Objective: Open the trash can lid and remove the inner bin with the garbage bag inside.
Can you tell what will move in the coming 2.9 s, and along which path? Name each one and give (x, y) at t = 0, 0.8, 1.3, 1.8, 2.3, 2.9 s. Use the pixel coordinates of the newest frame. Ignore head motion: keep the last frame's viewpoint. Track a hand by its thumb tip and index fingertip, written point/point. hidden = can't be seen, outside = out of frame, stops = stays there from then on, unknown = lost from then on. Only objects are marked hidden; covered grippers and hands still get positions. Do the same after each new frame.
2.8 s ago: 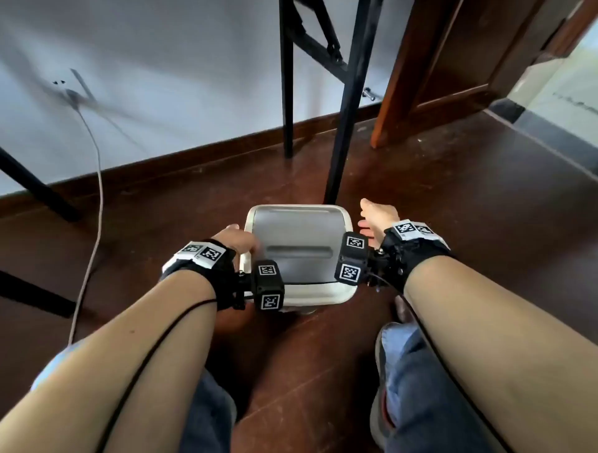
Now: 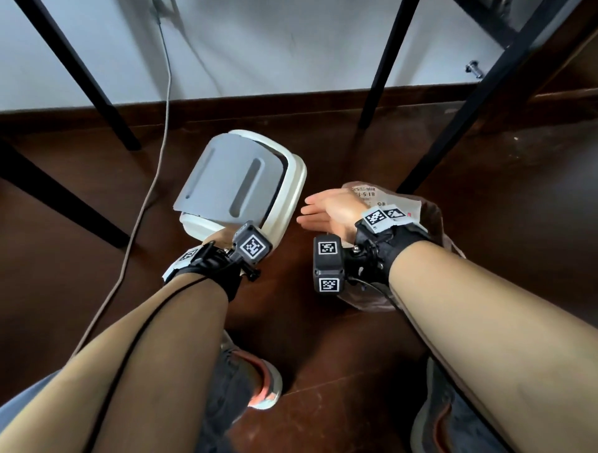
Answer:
grey and white trash can lid: hidden (224, 230) (227, 235) (243, 252) stops
pink drawstring garbage bag with packaging inside: (402, 234) (402, 234) (402, 234) (402, 234) (402, 234) (386, 244)
right hand: (317, 206)/(307, 207) (277, 228)/(273, 230) (282, 218)/(280, 223) (346, 227)/(338, 229) (465, 264)/(451, 258) (449, 295)/(455, 298)

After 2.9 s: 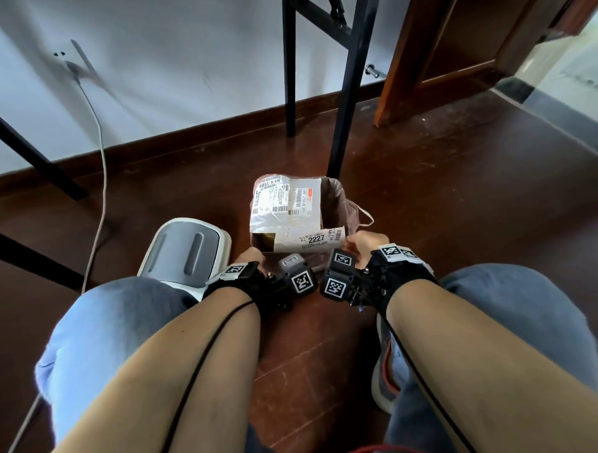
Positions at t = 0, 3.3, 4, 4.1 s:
pink drawstring garbage bag with packaging inside: (301, 219) (282, 205) stops
dark grey trash bin: (301, 248) (268, 228) (273, 229) (274, 230)
left hand: (267, 270)/(263, 272) (297, 233)/(305, 249) (298, 252)/(300, 253) (289, 256)/(291, 253)
right hand: (349, 244)/(349, 243) (299, 249)/(305, 254) (332, 206)/(332, 207) (339, 209)/(340, 210)

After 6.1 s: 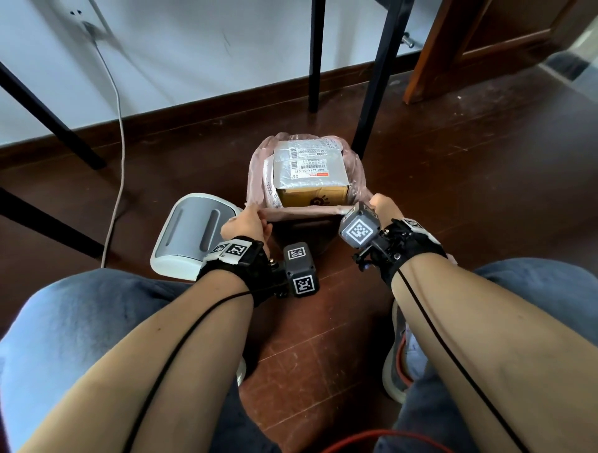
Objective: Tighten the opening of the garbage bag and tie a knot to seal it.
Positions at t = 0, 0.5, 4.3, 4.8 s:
pink drawstring garbage bag with packaging inside: (307, 177) (312, 178) (320, 191) (322, 183)
left hand: (261, 206)/(261, 209) (242, 193)/(250, 210) (293, 234)/(291, 237) (274, 182)/(278, 190)
right hand: (372, 202)/(364, 199) (397, 180)/(385, 186) unknown

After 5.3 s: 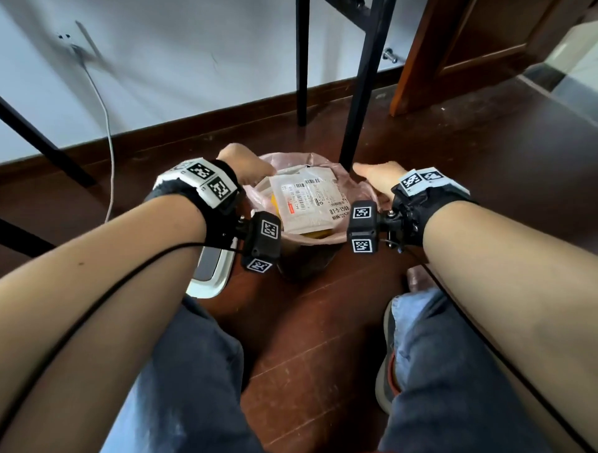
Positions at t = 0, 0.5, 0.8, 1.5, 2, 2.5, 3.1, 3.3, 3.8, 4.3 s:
pink drawstring garbage bag with packaging inside: (306, 199) (303, 203) (311, 211) (308, 219) (307, 219) (297, 212) (303, 210) (304, 209) (311, 205) (308, 204)
left hand: (276, 169)/(264, 178) (267, 169)/(257, 168) (266, 182)/(257, 175) (239, 178)/(229, 184) (250, 184)/(257, 180) (261, 222)/(252, 223) (281, 234)/(272, 234) (271, 237)/(267, 232) (274, 174)/(277, 175) (287, 156)/(292, 152)
right hand: (354, 166)/(362, 184) (333, 173)/(335, 185) (346, 170)/(343, 172) (373, 161)/(355, 164) (322, 199)/(341, 196) (321, 171)/(314, 186) (335, 198)/(346, 167) (348, 193)/(352, 183) (336, 172)/(343, 187) (336, 163)/(333, 165)

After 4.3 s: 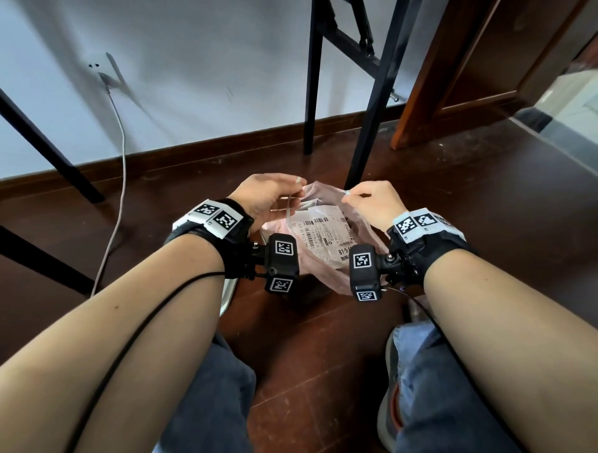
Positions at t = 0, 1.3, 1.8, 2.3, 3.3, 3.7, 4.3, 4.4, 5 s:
pink drawstring garbage bag with packaging inside: (320, 234) (330, 234) (332, 236) (326, 235) (324, 237) (327, 237) (332, 233) (333, 235) (325, 238)
left hand: (302, 189)/(307, 184) (331, 190)/(316, 153) (343, 214)/(343, 214) (337, 230)/(333, 227) (346, 232)/(335, 233) (329, 249)/(321, 243) (337, 194)/(346, 187) (340, 198)/(344, 199) (295, 191)/(306, 177)
right hand: (347, 195)/(344, 197) (352, 180)/(348, 186) (356, 176)/(352, 178) (335, 191)/(340, 201) (356, 175)/(349, 178) (359, 168)/(361, 181) (361, 161)/(347, 173) (369, 151)/(354, 172) (347, 156)/(354, 183)

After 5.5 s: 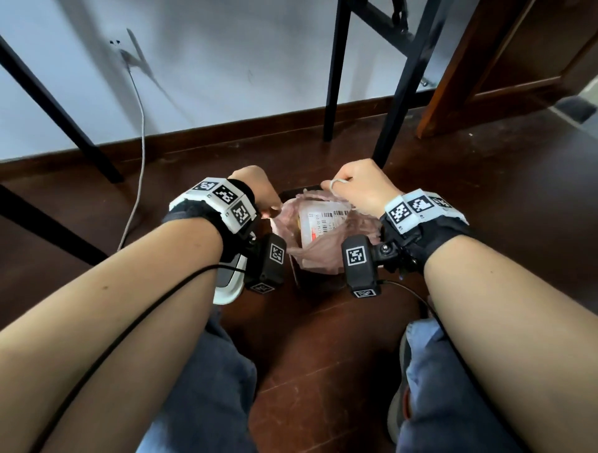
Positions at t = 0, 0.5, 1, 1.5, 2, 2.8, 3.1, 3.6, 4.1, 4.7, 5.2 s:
pink drawstring garbage bag with packaging inside: (322, 231) (315, 230) (312, 227) (317, 224) (314, 228) (312, 229) (313, 228) (317, 228) (313, 232) (311, 230) (312, 224)
left hand: (275, 209)/(269, 215) (289, 174)/(297, 185) (284, 151)/(290, 162) (282, 160)/(284, 162) (281, 211)/(272, 213) (285, 198)/(265, 206) (281, 194)/(268, 204) (252, 192)/(243, 198) (263, 169)/(265, 173) (306, 156)/(294, 168) (311, 156)/(311, 159)
right hand: (324, 181)/(333, 192) (316, 192)/(313, 185) (304, 193)/(302, 202) (289, 215)/(292, 214) (317, 215)/(313, 216) (305, 206)/(305, 211) (308, 210)/(310, 216) (325, 233)/(332, 227) (306, 214)/(307, 217) (297, 203)/(293, 181) (298, 205)/(292, 194)

